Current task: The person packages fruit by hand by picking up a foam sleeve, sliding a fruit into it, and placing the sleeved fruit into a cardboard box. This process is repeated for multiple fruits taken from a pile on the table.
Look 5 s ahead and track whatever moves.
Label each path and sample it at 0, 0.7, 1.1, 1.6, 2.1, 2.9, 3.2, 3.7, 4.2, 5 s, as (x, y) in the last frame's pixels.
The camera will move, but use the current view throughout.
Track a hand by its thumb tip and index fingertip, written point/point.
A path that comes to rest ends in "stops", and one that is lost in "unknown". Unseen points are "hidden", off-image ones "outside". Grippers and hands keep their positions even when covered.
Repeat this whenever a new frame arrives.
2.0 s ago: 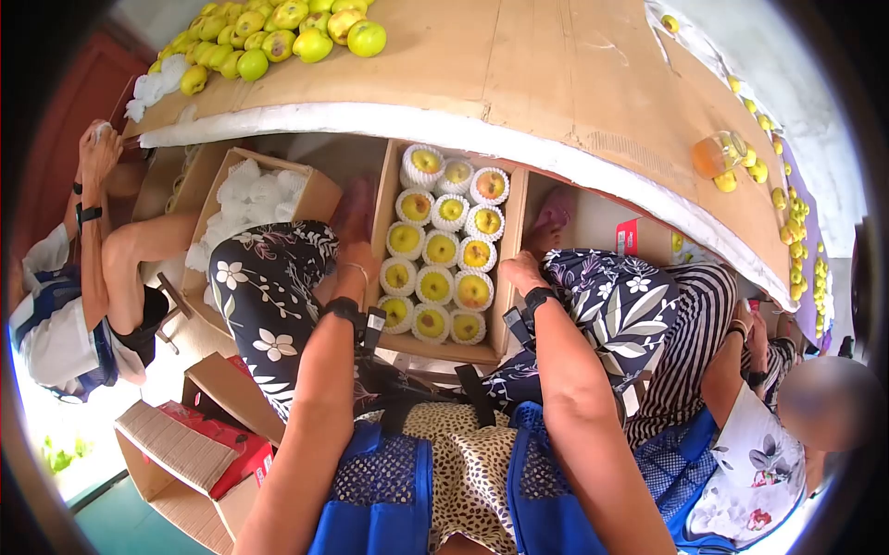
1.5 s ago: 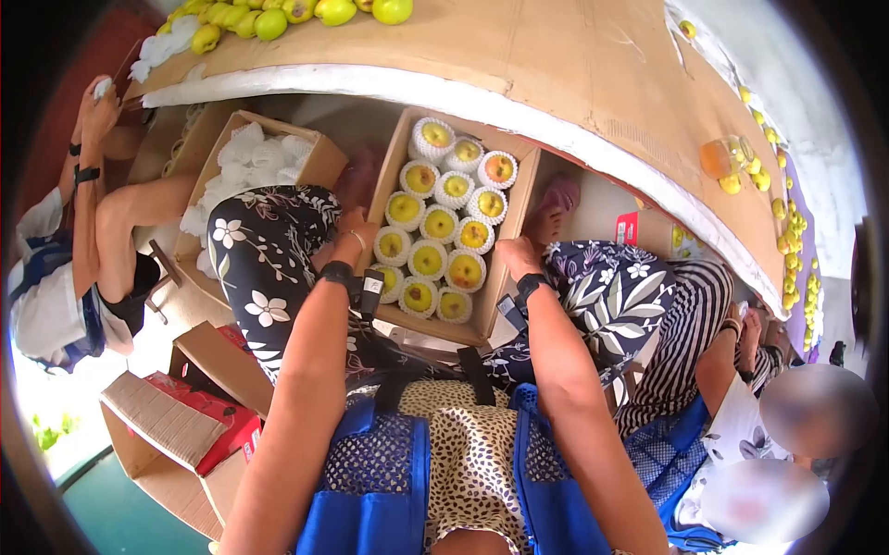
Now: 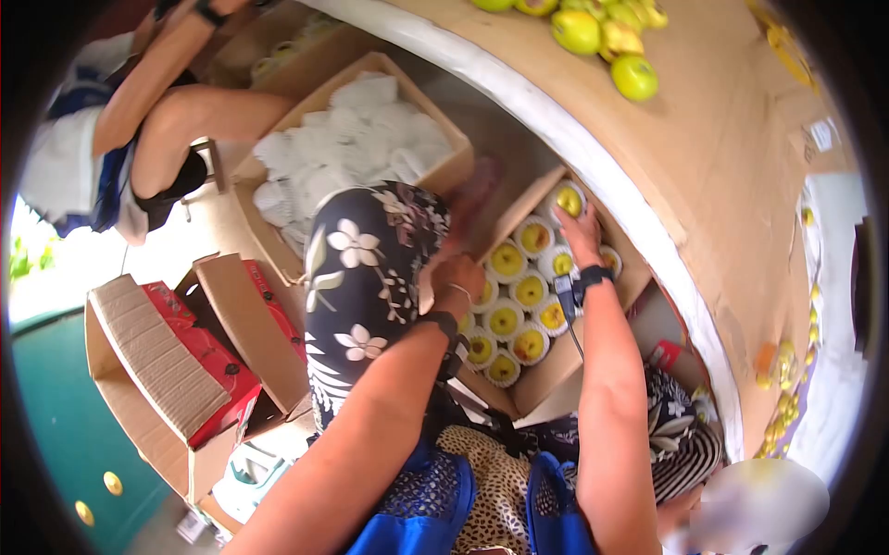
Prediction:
cardboard box of sleeved fruit: (535, 296) (550, 284) (556, 284) (547, 303) stops
white foam net sleeve: hidden hidden hidden hidden hidden hidden hidden (355, 210) (509, 309) (503, 334)
left hand: (477, 266)/(465, 267) (477, 270)/(476, 267) (490, 261)/(491, 249) (532, 246)/(531, 237) (434, 226)/(434, 216) (452, 269)/(446, 229) (358, 213)/(345, 185) (344, 197)/(340, 195) (497, 290)/(501, 288) (511, 318)/(510, 317)
right hand: (556, 207)/(582, 200) (460, 348)/(463, 328) (461, 359)/(461, 341) (559, 296)/(556, 287) (696, 257)/(693, 238) (651, 237)/(685, 222) (655, 237)/(688, 221) (650, 233)/(685, 219) (615, 286)/(647, 268) (517, 334)/(514, 330)

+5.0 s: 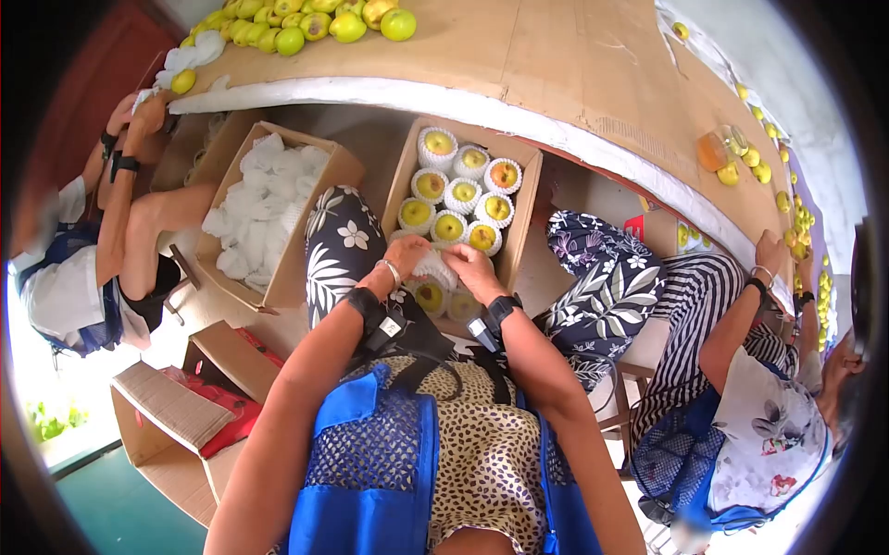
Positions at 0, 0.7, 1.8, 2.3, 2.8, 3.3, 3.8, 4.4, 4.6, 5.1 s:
white foam net sleeve: (433, 264) (432, 262) (444, 249) (439, 250) (437, 252) (440, 254) (431, 237) (439, 236) (433, 238) (441, 246)
left hand: (431, 246)/(433, 247) (434, 249)/(432, 247) (422, 238)/(415, 226) (434, 245)/(430, 243) (422, 239)/(421, 237) (412, 235)/(419, 226) (411, 229)/(407, 218) (445, 252)/(429, 222) (433, 242)/(424, 224) (421, 249)/(417, 226)
right hand: (443, 256)/(443, 257) (442, 253)/(446, 255) (456, 248)/(458, 245) (435, 254)/(436, 251) (446, 246)/(443, 247) (464, 234)/(463, 233) (441, 253)/(440, 245) (445, 246)/(451, 242) (442, 253)/(445, 246) (462, 234)/(470, 224)

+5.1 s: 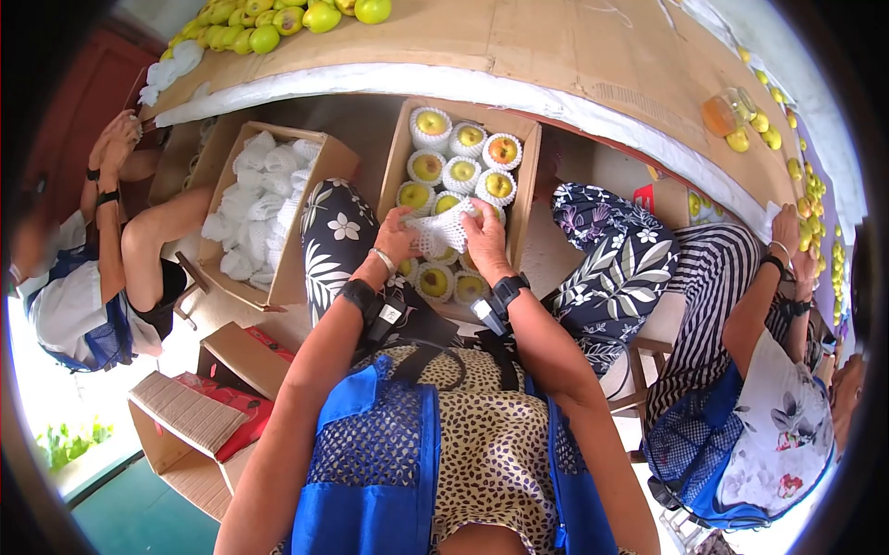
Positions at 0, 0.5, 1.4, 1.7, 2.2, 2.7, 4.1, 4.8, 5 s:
white foam net sleeve: (440, 229) (430, 216) (439, 220) (439, 223) (438, 231) (440, 239) (415, 196) (425, 205) (426, 204)
yellow-green apple: (372, 8) (372, 8) (372, 8) (372, 8) (372, 8) (372, 8) (372, 8) (444, 89) (482, 151)
left hand: (419, 234)/(414, 210) (401, 219)/(402, 205) (418, 221)/(419, 206) (411, 216)/(415, 211) (439, 261)/(426, 208) (447, 284)/(449, 244) (416, 219)/(410, 211) (430, 228)/(421, 217) (426, 228)/(408, 219)
right hand: (460, 216)/(468, 204) (447, 223)/(458, 211) (460, 215)/(465, 218) (461, 212)/(466, 217) (434, 229)/(441, 224) (422, 244)/(425, 223) (369, 25)/outside (462, 74)/(439, 78) (502, 143)/(476, 144)

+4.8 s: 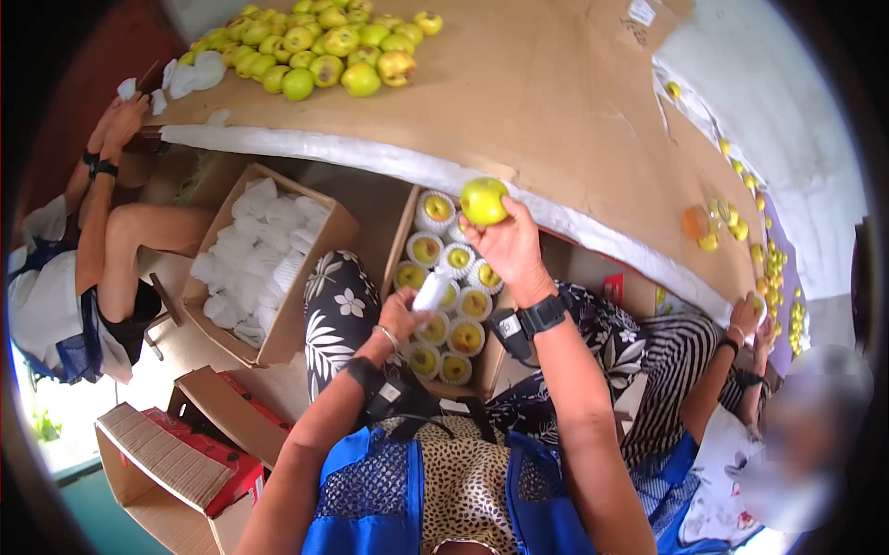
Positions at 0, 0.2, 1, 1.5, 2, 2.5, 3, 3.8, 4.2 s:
white foam net sleeve: (431, 293) (432, 293) (437, 304) (444, 299) (420, 309) (425, 313) (422, 310) (447, 318) (435, 302)
yellow-green apple: (483, 201) (498, 257) (475, 304) (467, 302) (451, 322) (449, 319) (433, 333) (453, 323) (437, 312)
left hand: (434, 315)/(425, 303) (430, 315)/(414, 304) (418, 319)/(412, 309) (417, 319)/(420, 291) (421, 314)/(425, 308) (425, 311)/(424, 304) (426, 309)/(425, 307) (439, 326)/(435, 323) (432, 321)/(419, 309)
right hand: (507, 196)/(482, 190) (520, 255)/(495, 250) (494, 302)/(466, 298) (478, 307)/(472, 297) (456, 325)/(452, 313) (447, 322)/(452, 308) (442, 335)/(434, 322) (441, 336)/(464, 308) (436, 330)/(454, 305)

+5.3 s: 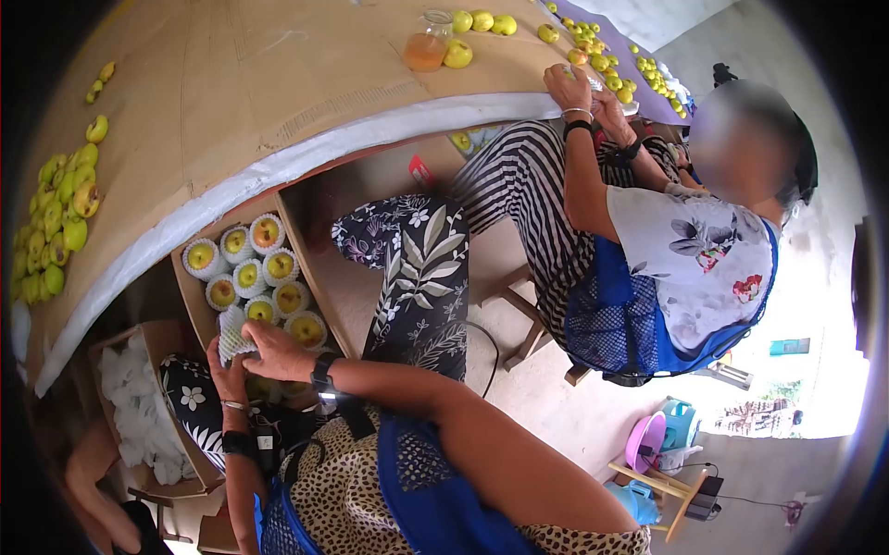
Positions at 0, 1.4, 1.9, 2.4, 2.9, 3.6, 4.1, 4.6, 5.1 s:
white foam net sleeve: (233, 334) (246, 335) (243, 360) (243, 349) (245, 363) (245, 369) (226, 353) (239, 356) (246, 353)
yellow-green apple: (240, 334) (246, 335) (241, 358) (241, 349) (244, 363) (244, 367) (225, 357) (237, 357) (246, 353)
left hand: (237, 354)/(220, 336) (193, 352)/(192, 343) (205, 346)/(214, 337) (209, 346)/(222, 333) (220, 348)/(226, 337) (252, 366)/(240, 349) (207, 353)/(222, 336) (211, 347)/(228, 338) (235, 348)/(239, 342)
right hand: (254, 355)/(248, 331) (256, 345)/(250, 315) (257, 367)/(245, 344) (249, 355)/(242, 339) (250, 366)/(249, 345) (249, 387)/(230, 346) (244, 378)/(226, 325) (243, 360)/(238, 339) (240, 368)/(236, 333)

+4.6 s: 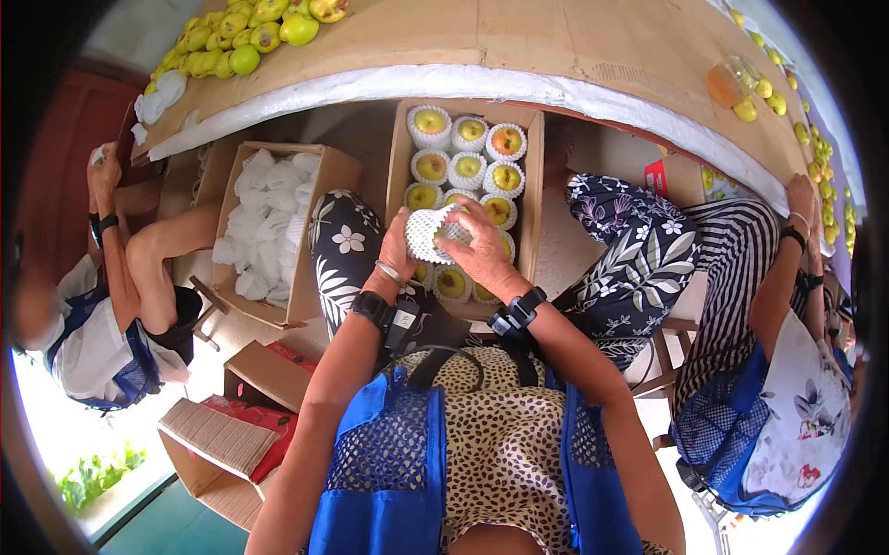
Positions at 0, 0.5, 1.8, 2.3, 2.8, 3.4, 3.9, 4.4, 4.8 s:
white foam net sleeve: (435, 234) (442, 236) (423, 231) (424, 233) (418, 224) (431, 245) (422, 228) (426, 232) (429, 232)
yellow-green apple: (432, 234) (442, 236) (422, 228) (422, 229) (418, 220) (431, 244) (422, 228) stops
left hand: (408, 208)/(428, 211) (428, 224)/(434, 220) (402, 210)/(421, 208) (413, 225)/(416, 216) (394, 210)/(417, 198) (418, 212)/(439, 215) (411, 208)/(421, 204) stops
right hand: (442, 241)/(449, 220) (434, 247)/(450, 213) (445, 245)/(449, 224) (444, 242)/(451, 231) (426, 253)/(450, 193) (434, 261)/(435, 213) (437, 236)/(444, 222) (431, 237)/(433, 221) (435, 230)/(430, 230)

